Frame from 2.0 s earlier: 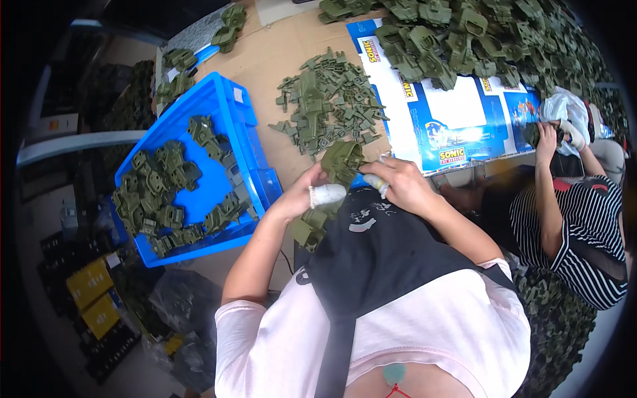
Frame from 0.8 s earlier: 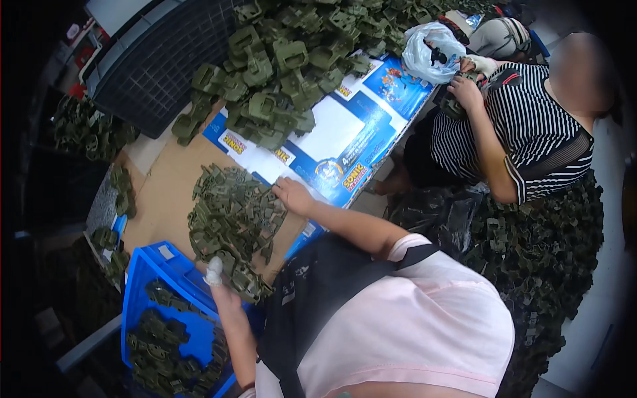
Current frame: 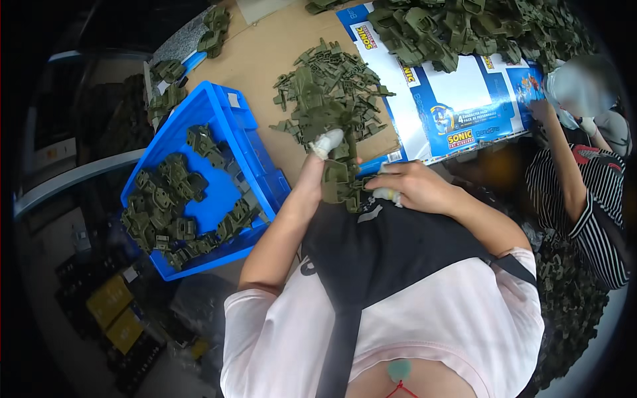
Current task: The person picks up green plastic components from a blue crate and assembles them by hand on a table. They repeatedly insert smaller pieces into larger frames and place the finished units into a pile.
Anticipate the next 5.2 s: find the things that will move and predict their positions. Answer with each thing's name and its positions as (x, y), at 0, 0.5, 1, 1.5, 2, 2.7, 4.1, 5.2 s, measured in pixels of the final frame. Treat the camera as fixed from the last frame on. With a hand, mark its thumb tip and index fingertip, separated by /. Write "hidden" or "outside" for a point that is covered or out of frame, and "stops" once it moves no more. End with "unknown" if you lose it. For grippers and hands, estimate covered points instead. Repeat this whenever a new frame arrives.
green toy truck body: (339, 171) (341, 175) (310, 137) (315, 118) (307, 120) (362, 179) (355, 185) (374, 162)
left hand: (334, 134)/(347, 138) (334, 141)/(344, 139) (279, 115)/(300, 106) (307, 118)/(282, 105) (311, 121)/(280, 103) (362, 182)/(385, 138) (346, 203)/(341, 159) (347, 188)/(331, 132)
right hand: (391, 191)/(376, 184) (377, 188)/(360, 188) (327, 119)/(326, 102) (344, 149)/(350, 104) (342, 161)/(342, 113) (405, 184)/(387, 151) (366, 194)/(333, 153) (407, 178)/(409, 138)

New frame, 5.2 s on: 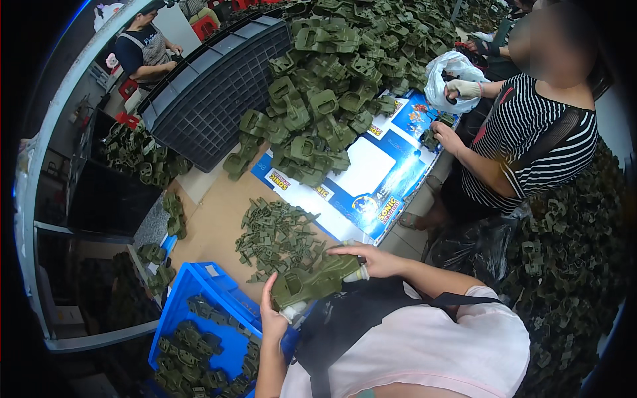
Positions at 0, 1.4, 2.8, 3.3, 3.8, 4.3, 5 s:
green toy truck body: hidden hidden (258, 307) (259, 327) (271, 315) (286, 308) (290, 314)
small green plastic door: hidden hidden hidden hidden hidden (331, 293) (298, 285)
left hand: (309, 306)/(279, 274) (235, 316)/(214, 314) (279, 327)/(229, 315) (244, 335)/(261, 312) (262, 308)/(262, 295) (270, 297)/(280, 286) (294, 307)/(288, 287)
right hand: (346, 276)/(331, 249) (395, 96)/(393, 87) (285, 322)/(266, 285) (337, 219)/(333, 196) (335, 239)/(327, 235) (341, 298)/(332, 290) (320, 284)/(304, 284)

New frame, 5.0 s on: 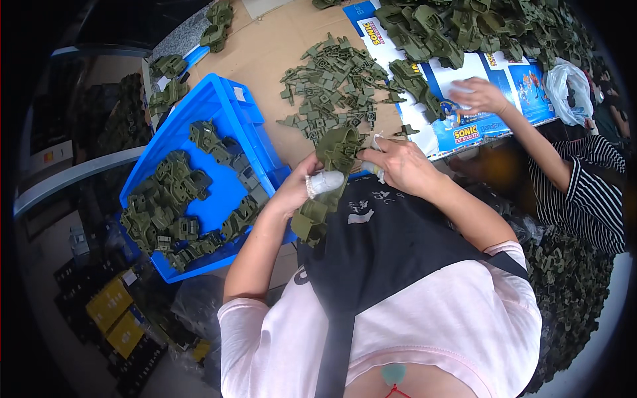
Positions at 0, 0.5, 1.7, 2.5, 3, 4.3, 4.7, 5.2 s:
green toy truck body: (326, 182) (332, 181) (327, 153) (362, 164) (358, 162) (327, 124) (364, 189) (359, 192)
small green plastic door: (356, 151) (363, 145) (352, 117) (380, 126) (373, 125) hidden hidden hidden
small green plastic door: (405, 130) (405, 130) hidden (380, 187) (377, 181) hidden hidden hidden
left hand: (339, 176)/(339, 148) (344, 187)/(343, 154) (333, 146)/(335, 126) (365, 138)/(367, 136) (356, 141)/(359, 138) (315, 137)/(268, 117) (371, 197)/(387, 152) (361, 197)/(386, 163)
right hand: (383, 165)/(365, 154) (378, 167)/(361, 156) (397, 150)/(383, 127) (399, 193)/(385, 188) (397, 187)/(382, 172) (376, 159)/(368, 127) (404, 194)/(387, 161) (396, 199)/(383, 172)

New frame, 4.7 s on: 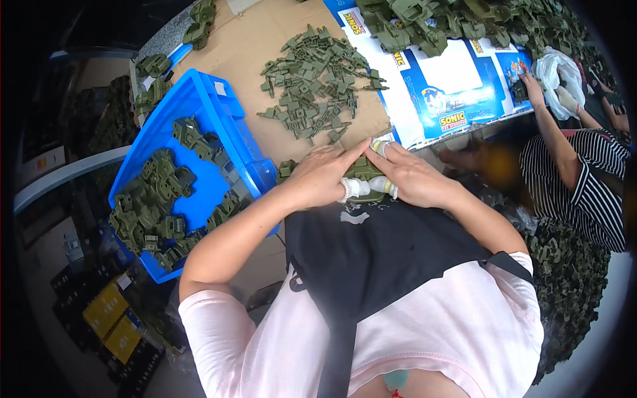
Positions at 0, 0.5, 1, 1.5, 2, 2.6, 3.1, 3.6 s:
green toy truck body: (343, 177) (339, 181) (343, 179) (348, 166) (326, 178) (324, 140) (345, 160) (529, 62)
left hand: (351, 185)/(366, 138) (341, 186)/(367, 149) (337, 186)/(363, 146) (321, 186)/(312, 121) (332, 193)/(314, 151) (307, 148)/(297, 106) (315, 202)/(292, 114) (336, 69)/(314, 26)
right hand: (387, 181)/(367, 147) (379, 186)/(363, 159) (371, 180)/(360, 154) (390, 176)/(380, 144) (337, 181)/(304, 144) (339, 152)/(338, 84) (383, 182)/(378, 128) (533, 94)/(536, 87)

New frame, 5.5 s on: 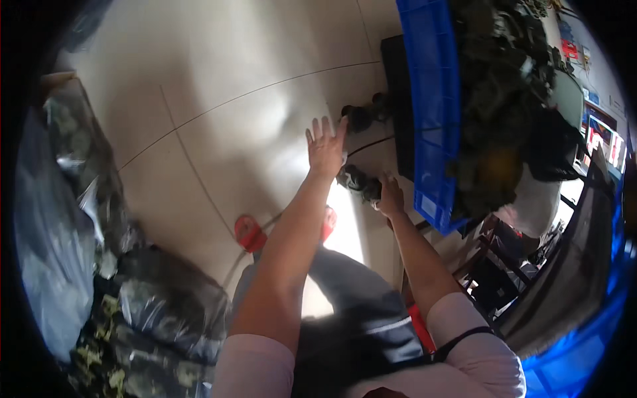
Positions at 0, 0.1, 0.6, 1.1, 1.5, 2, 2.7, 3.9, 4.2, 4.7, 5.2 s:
assembled green toy truck: (364, 113) (364, 113) (315, 117) hidden hidden hidden hidden hidden hidden hidden hidden
assembled green toy truck: (360, 183) (364, 187) (368, 203) (274, 30) hidden hidden outside hidden hidden hidden hidden
green toy truck body: hidden hidden hidden hidden hidden hidden hidden (538, 366) (538, 366) (535, 323) (518, 379)
left hand: (340, 151)/(345, 117) (352, 137)/(364, 106) (309, 158)/(300, 125) unknown
right hand: (375, 201)/(383, 175) (375, 202)/(384, 180) (376, 212)/(378, 208) (319, 66)/(336, 33) unknown

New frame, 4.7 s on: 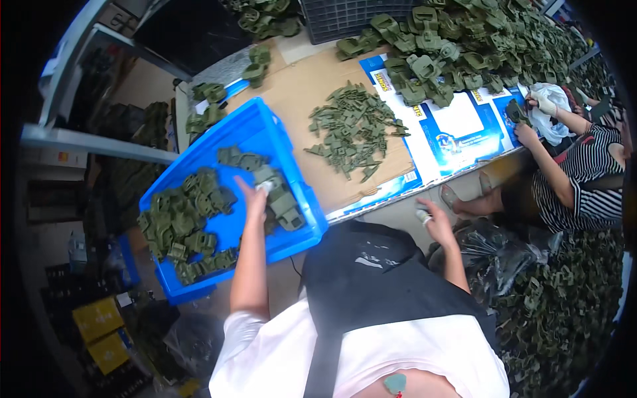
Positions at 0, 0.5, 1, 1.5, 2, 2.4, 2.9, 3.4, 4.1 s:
green toy truck body: (279, 199) (372, 135) (394, 153) (237, 124) (351, 154) (364, 171) (376, 179) (374, 187) (356, 170)
small green plastic door: hidden hidden hidden hidden (401, 131) (407, 184) (402, 147) (397, 159) hidden
left hand: (272, 182)/(238, 177) (384, 179)/(413, 177) (411, 170)/(376, 129) (227, 134)/(238, 121) (346, 138)/(359, 140) (374, 152)/(370, 147) (394, 165)/(392, 149) (395, 177)/(392, 159) (352, 141)/(350, 138)
right hand: (424, 214)/(422, 201) (400, 129)/(375, 130) (413, 167)/(410, 135) (436, 161)/(446, 140) (414, 144)/(409, 135) (421, 189)/(417, 185) (419, 160)/(406, 148) (413, 168)/(400, 161) (408, 129)/(396, 120)

